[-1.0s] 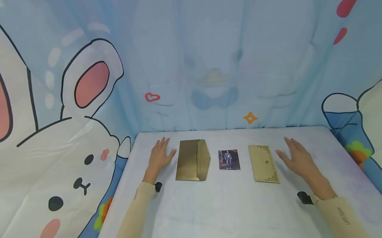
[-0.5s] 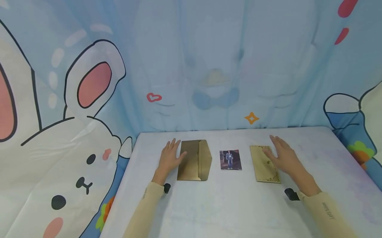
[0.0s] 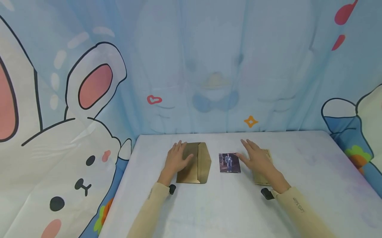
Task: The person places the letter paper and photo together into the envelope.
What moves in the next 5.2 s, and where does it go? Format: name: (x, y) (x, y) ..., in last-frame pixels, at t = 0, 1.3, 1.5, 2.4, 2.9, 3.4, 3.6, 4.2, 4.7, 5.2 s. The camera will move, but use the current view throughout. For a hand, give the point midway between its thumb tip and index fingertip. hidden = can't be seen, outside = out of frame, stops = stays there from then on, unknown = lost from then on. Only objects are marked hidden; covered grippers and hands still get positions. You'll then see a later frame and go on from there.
left hand: (200, 147) (210, 156) (209, 156) (207, 161) stops
right hand: (249, 146) (212, 163) (212, 163) (212, 164) (212, 163) (213, 164) (214, 164) (217, 162) (227, 160) (240, 157)

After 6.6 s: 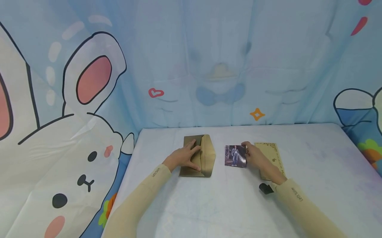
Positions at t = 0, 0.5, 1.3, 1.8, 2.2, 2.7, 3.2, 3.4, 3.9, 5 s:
small dark photo: (236, 156) (233, 156) (222, 157) (216, 157) (213, 158) (210, 158) (206, 157) (204, 158) (204, 158) hidden
right hand: (253, 148) (251, 147) (240, 149) (234, 149) (230, 149) (227, 149) (223, 148) (221, 149) (218, 149) (212, 149)

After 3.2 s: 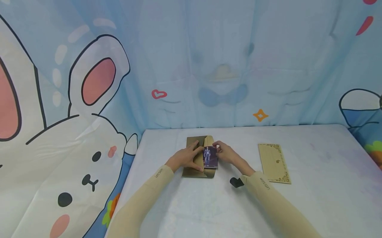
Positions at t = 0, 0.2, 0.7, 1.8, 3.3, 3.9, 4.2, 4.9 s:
right hand: (225, 148) (224, 148) (221, 149) (215, 149) (226, 151) (239, 153) (249, 152) (276, 147)

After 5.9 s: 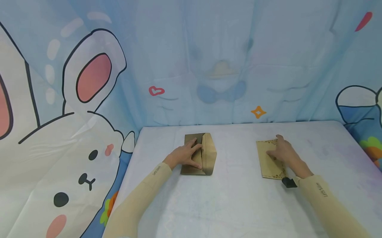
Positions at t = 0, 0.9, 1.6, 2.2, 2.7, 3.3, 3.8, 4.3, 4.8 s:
tan decorated letter paper: (272, 159) (272, 160) (267, 160) (263, 159) (260, 159) (253, 158) (250, 157) (243, 157) (235, 156)
right hand: (281, 143) (289, 143) (285, 143) (280, 142) (276, 142) (270, 141) (266, 141) (259, 141) (251, 139)

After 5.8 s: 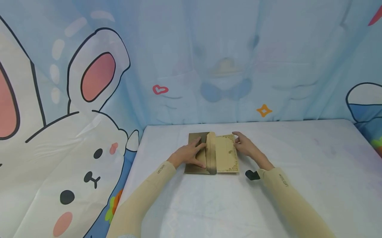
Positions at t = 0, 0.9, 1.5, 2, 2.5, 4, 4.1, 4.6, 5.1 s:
tan decorated letter paper: (226, 154) (219, 153) (215, 152) (216, 151) (215, 151) (209, 151) stops
right hand: (243, 137) (236, 136) (233, 135) (233, 134) (231, 134) (221, 138) (221, 138) (220, 140) (218, 142)

